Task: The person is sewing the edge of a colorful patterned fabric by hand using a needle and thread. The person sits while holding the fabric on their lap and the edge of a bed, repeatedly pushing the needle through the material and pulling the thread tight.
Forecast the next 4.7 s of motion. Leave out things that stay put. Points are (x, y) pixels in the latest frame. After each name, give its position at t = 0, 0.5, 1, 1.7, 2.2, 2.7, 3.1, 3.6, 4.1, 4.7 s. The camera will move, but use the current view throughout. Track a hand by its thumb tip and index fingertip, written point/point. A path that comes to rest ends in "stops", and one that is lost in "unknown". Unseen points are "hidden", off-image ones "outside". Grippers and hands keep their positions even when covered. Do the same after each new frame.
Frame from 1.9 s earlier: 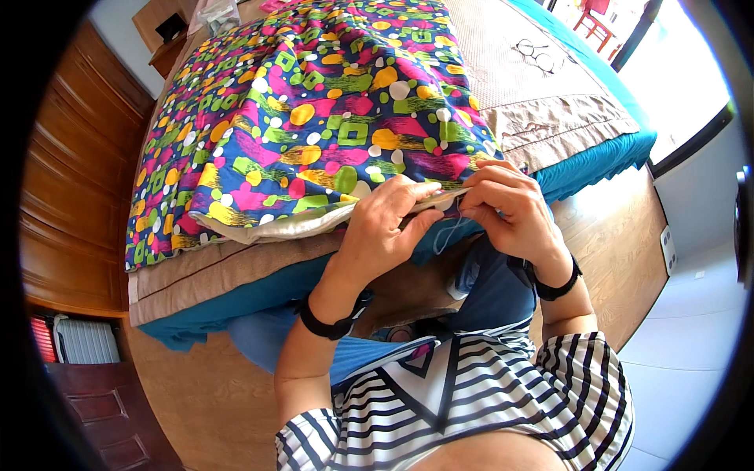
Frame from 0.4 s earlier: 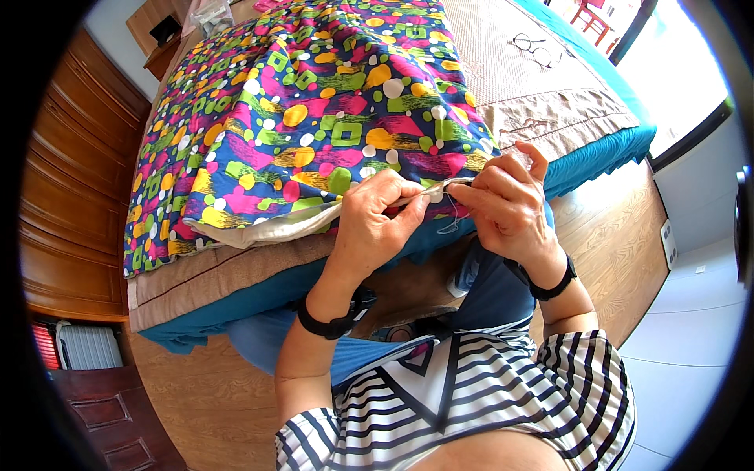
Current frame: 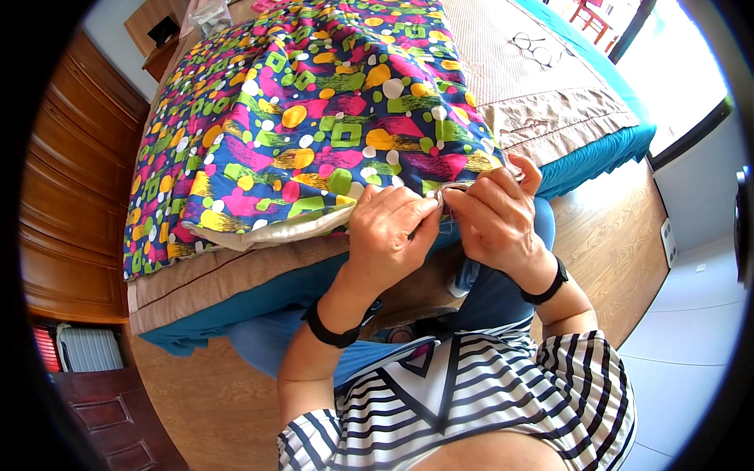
sewing needle with white thread: (445, 203) (450, 221) (454, 225) (452, 220) (495, 225) (552, 231) (512, 236) (446, 217) stops
left hand: (433, 210)/(433, 205) (426, 213)/(423, 206) (427, 213)/(426, 209) (425, 204)/(421, 204) (424, 199)/(421, 193) (416, 194)/(414, 195) (416, 197)/(416, 195) (415, 217)/(415, 188) (406, 214)/(402, 200) (405, 216)/(401, 215)
right hand: (465, 204)/(449, 194) (465, 207)/(452, 200) (450, 211)/(446, 207) (447, 191)/(447, 189) (442, 208)/(427, 201) (661, 279)/(655, 277) (568, 245)/(578, 248) (459, 212)/(463, 211) (466, 211)/(471, 211) (467, 209)/(469, 210)

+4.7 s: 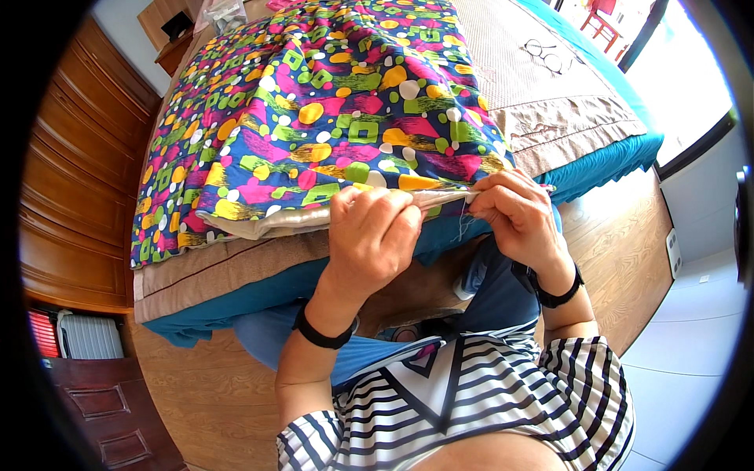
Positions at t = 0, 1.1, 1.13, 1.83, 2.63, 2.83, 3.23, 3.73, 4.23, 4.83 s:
left hand: (418, 212)/(415, 210) (426, 214)/(427, 207) (426, 214)/(427, 206) (428, 213)/(426, 203) (428, 200)/(426, 199) (428, 197)/(426, 197) (428, 200)/(426, 199) (433, 216)/(439, 204) (432, 222)/(439, 207) (433, 208)/(434, 203)
right hand: (479, 208)/(481, 209) (481, 208)/(480, 208) (481, 208)/(480, 208) (480, 207)/(479, 208) (476, 207)/(480, 202) (474, 203)/(477, 198) (469, 200)/(470, 195) (469, 206)/(462, 195) (465, 211)/(457, 189) (467, 210)/(454, 207)

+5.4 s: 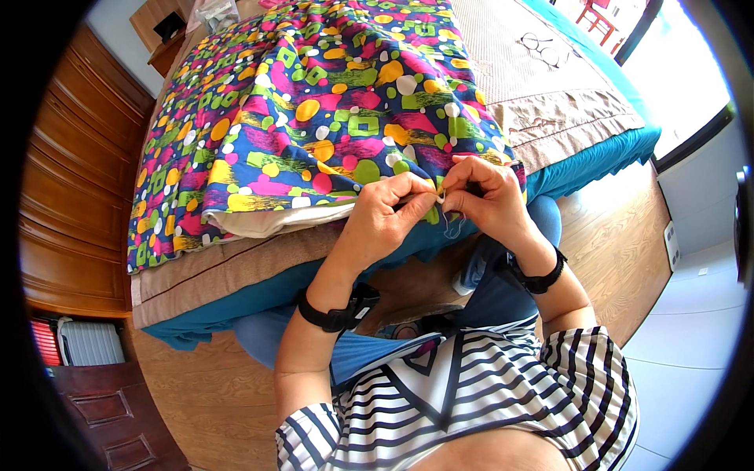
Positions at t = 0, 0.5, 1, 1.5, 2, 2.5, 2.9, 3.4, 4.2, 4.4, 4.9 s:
sewing needle with white thread: (449, 219) (450, 208) (444, 221) (570, 241) (444, 220) (457, 212) (456, 214) (453, 212) stops
left hand: (433, 198)/(430, 198) (433, 189)/(432, 191) (431, 192)/(427, 190) (422, 185)/(421, 185) (430, 195)/(429, 189) (400, 211)/(402, 193) (417, 208)/(411, 193) (416, 197)/(412, 197) (419, 207)/(417, 192) (419, 207)/(417, 191) (418, 210)/(413, 203)
right hand: (444, 201)/(446, 188) (452, 184)/(444, 181) (450, 202)/(437, 193) (669, 300)/(662, 307) (469, 231)/(465, 230) (469, 184)/(475, 186) (469, 190)/(476, 191) (471, 190)/(474, 191) (478, 195)/(471, 194) stops

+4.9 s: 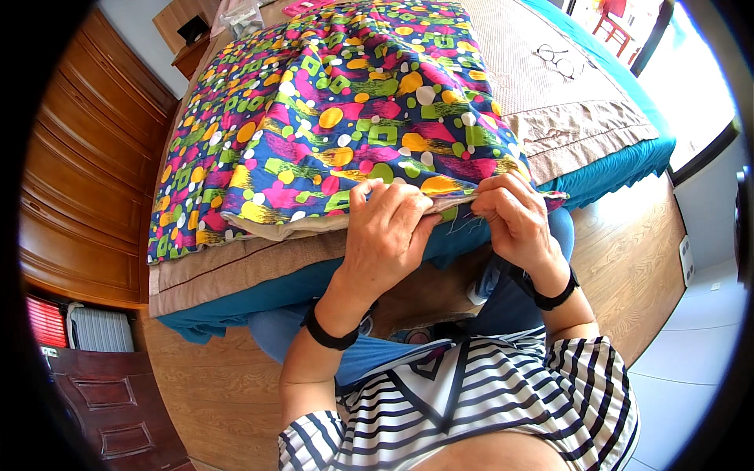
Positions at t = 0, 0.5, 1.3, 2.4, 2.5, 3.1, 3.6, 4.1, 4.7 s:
left hand: (432, 216)/(427, 209) (429, 217)/(425, 214) (429, 198)/(425, 199) (430, 215)/(431, 209) (426, 213)/(427, 208) (428, 216)/(427, 215) (431, 214)/(433, 216) (431, 202)/(433, 204) (432, 200)/(432, 197)
right hand: (490, 207)/(482, 205) (494, 211)/(481, 207) (473, 198)/(465, 197) (458, 204)/(445, 194) (461, 207)/(446, 198) (449, 211)/(448, 209) (443, 219)/(446, 209) (452, 199)/(444, 193) (446, 207)/(432, 201)

